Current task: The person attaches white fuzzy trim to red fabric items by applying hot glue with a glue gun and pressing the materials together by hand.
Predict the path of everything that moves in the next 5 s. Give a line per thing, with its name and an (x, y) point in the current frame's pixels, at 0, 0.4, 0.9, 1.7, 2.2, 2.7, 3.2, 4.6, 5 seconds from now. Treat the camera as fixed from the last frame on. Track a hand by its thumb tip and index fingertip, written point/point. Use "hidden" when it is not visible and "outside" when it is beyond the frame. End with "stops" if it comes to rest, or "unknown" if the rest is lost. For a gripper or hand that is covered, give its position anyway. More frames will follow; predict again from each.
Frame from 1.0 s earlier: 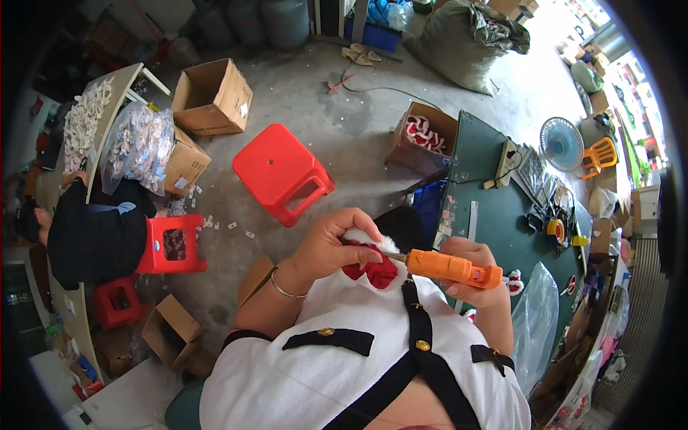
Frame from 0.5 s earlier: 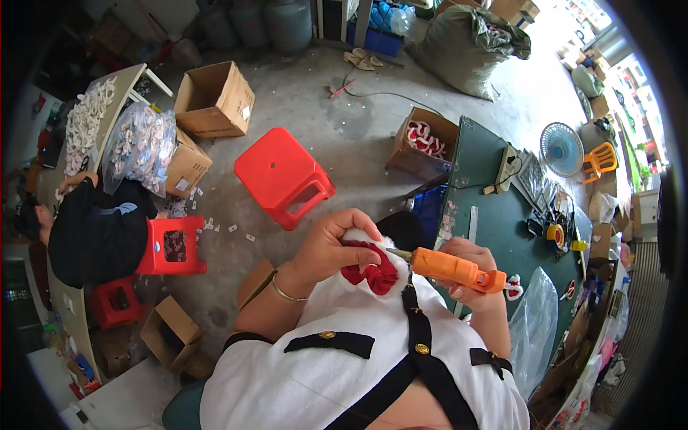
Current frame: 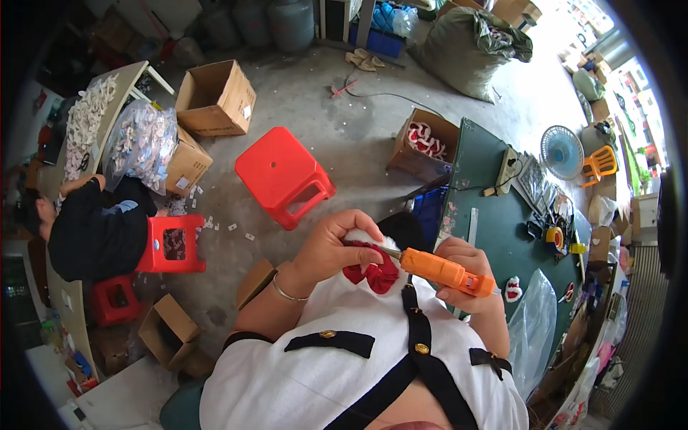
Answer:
orange hot glue gun: (443, 271) (480, 254) (440, 230) (432, 228) (436, 223) (429, 223) (487, 262) (513, 280) (520, 239)
red fabric item with white fuzzy trim: (372, 267) (379, 265) (388, 263) (388, 266) (389, 267) (387, 262) (381, 198) hidden hidden
red fabric item with white fuzzy trim: (513, 288) (513, 288) (513, 288) (513, 288) (513, 288) (513, 288) (513, 288) hidden (496, 229)
left hand: (377, 258)/(374, 239) (380, 254)/(377, 237) (386, 236)/(380, 227) (398, 245)/(390, 246) (393, 233)/(395, 245) (387, 221)/(394, 240) (385, 178)/(388, 179) (349, 199)/(349, 203) (446, 226)/(445, 215)
right hand: (433, 298)/(440, 277) (493, 269)/(458, 258) (399, 252)/(412, 231) (399, 255)/(406, 234) (401, 251)/(418, 242) (402, 249)/(408, 234) (468, 268)/(465, 262) (510, 284)/(515, 285) (495, 243)/(505, 231)

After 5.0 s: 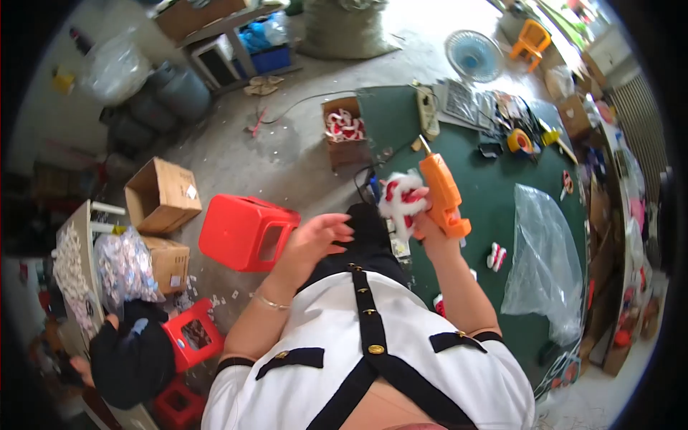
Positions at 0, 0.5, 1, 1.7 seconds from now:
orange hot glue gun: (442, 191) (360, 185) (328, 241) (318, 262)
red fabric item with white fuzzy trim: (403, 201) (334, 239) (302, 258) (302, 276)
left hand: (335, 235)/(340, 219) (307, 274)/(305, 240) (269, 268)/(283, 266) (274, 272)/(276, 259)
right hand: (413, 213)/(419, 194) (342, 221)/(342, 204) (299, 267)/(300, 229) (305, 289)/(311, 269)

